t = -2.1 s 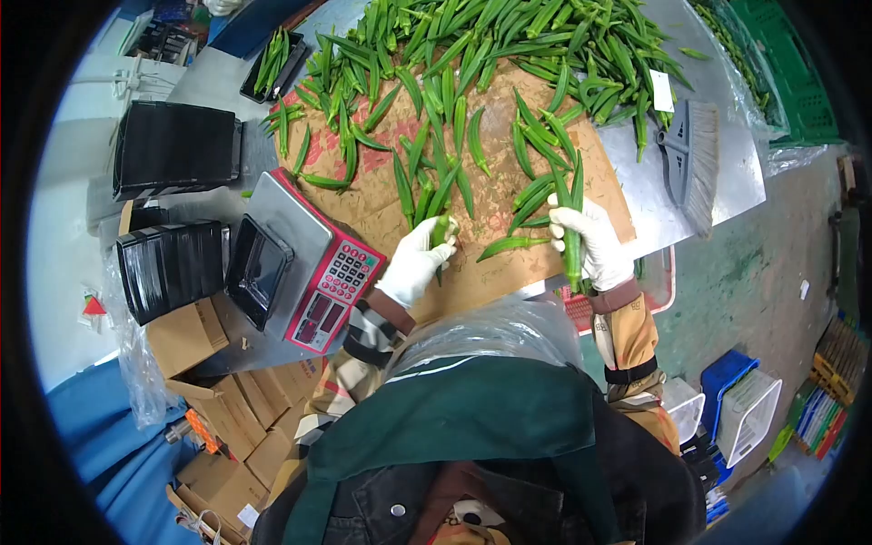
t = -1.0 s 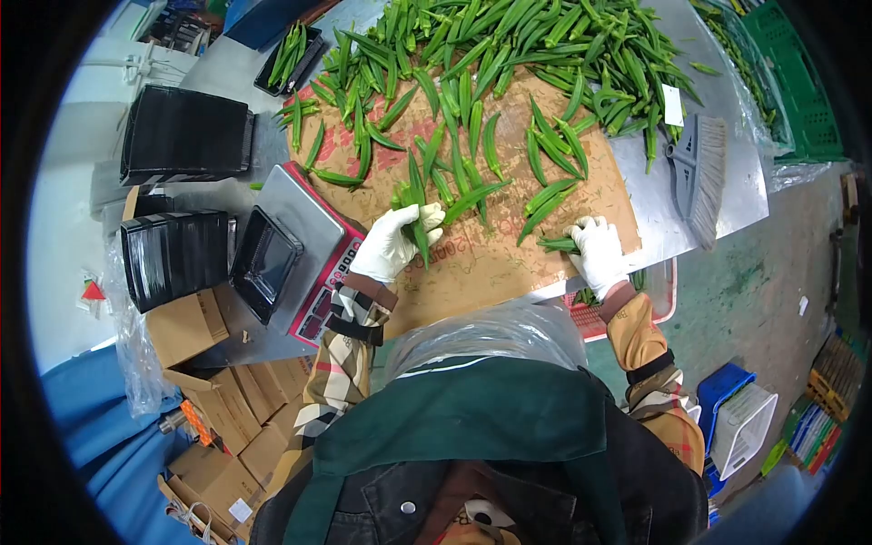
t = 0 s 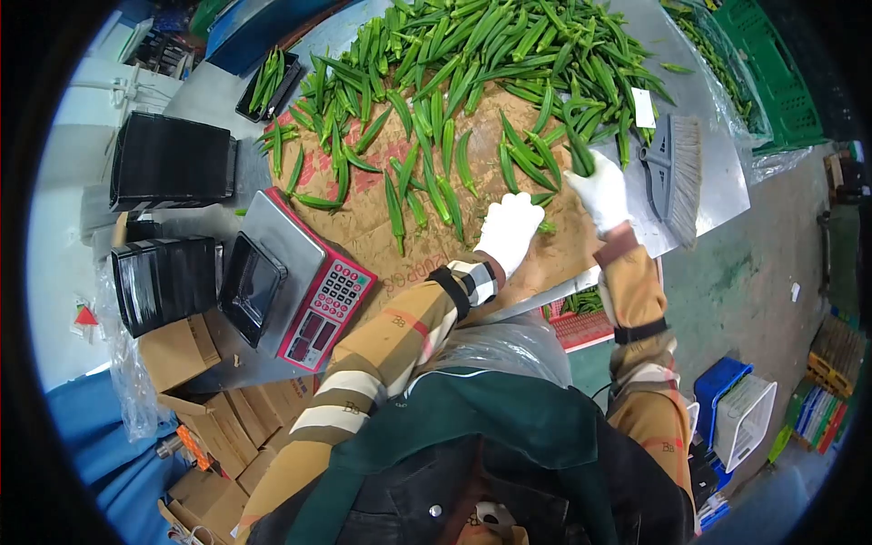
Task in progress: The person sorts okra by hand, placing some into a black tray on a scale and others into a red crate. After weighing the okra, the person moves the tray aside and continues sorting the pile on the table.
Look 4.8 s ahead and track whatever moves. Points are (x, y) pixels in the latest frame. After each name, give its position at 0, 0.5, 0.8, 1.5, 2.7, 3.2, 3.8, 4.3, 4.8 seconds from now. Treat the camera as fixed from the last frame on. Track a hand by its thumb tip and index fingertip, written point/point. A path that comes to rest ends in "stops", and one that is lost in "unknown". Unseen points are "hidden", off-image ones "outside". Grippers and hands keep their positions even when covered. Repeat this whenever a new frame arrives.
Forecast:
black plastic tray: (251, 287) (251, 287) (251, 287) (251, 287) (268, 278) (265, 279) (265, 279) (265, 279) (249, 212)
bunch of green okra: (436, 239) (461, 236) (467, 249) (239, 283) (267, 277) (267, 277) (267, 277) (267, 277) (250, 211)
bunch of green okra: (579, 153) (538, 216) hidden hidden hidden hidden hidden hidden hidden
left hand: (530, 226)/(531, 212) (462, 232)/(480, 210) (406, 213)/(457, 218) (220, 278)/(219, 246) (249, 322)/(234, 306) (234, 326)/(229, 316) (223, 335)/(222, 327) (223, 334)/(224, 325) (228, 255)/(235, 252)
right hand: (567, 173)/(577, 157) (529, 211)/(517, 199) (501, 234)/(479, 220) (226, 268)/(228, 258) (302, 211)/(299, 202) (377, 215)/(391, 203) (341, 210)/(348, 208) (277, 260)/(257, 256) (401, 257)/(397, 253)

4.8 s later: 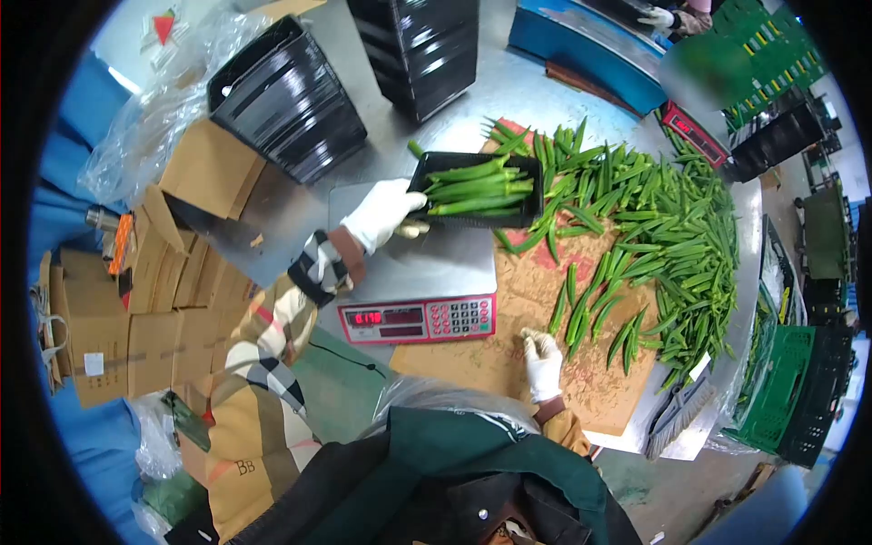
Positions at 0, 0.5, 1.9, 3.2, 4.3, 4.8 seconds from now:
black plastic tray: (477, 189) (524, 93) (531, 100) (531, 100) hidden hidden
black plastic tray: hidden hidden (387, 233) (406, 248) stops
bunch of green okra: (476, 188) (522, 93) (529, 96) (529, 96) hidden hidden
bunch of green okra: hidden hidden hidden (548, 302) (550, 294) (563, 291)
bunch of green okra: hidden (627, 340) (627, 340) (628, 338) (617, 349) (617, 436)
left hand: (424, 196)/(425, 198) (503, 91)/(498, 92) (362, 275)/(365, 265) (555, 291)/(554, 289) (559, 298)/(560, 297) (573, 302)/(572, 296)
right hand: (528, 339)/(526, 334) (554, 343)/(554, 335) (608, 361)/(610, 356) (621, 343)/(636, 338) (613, 352)/(617, 350) (615, 439)/(618, 435)

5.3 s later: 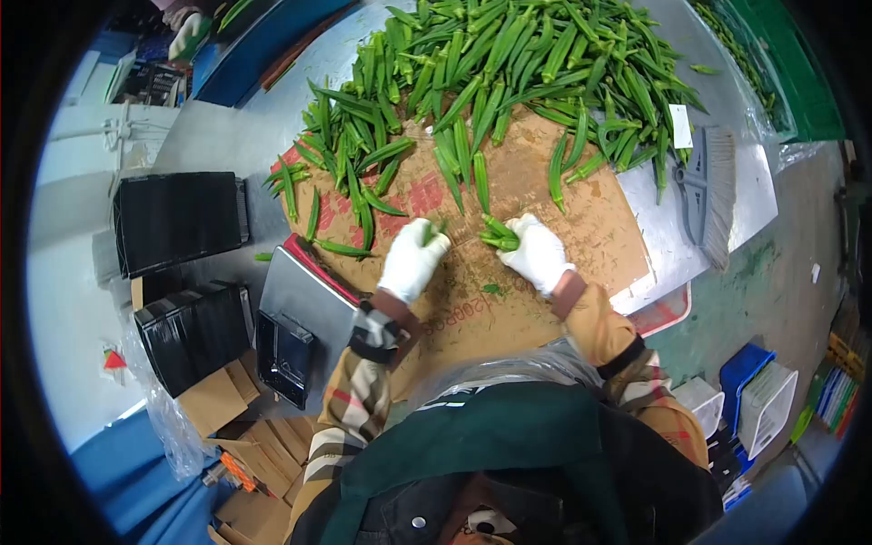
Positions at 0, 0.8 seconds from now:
bunch of green okra: (433, 230) (426, 190)
bunch of green okra: (499, 234) (576, 219)
left hand: (444, 237)/(435, 232) (427, 175)/(438, 174)
right hand: (504, 243)/(511, 224) (561, 234)/(563, 225)

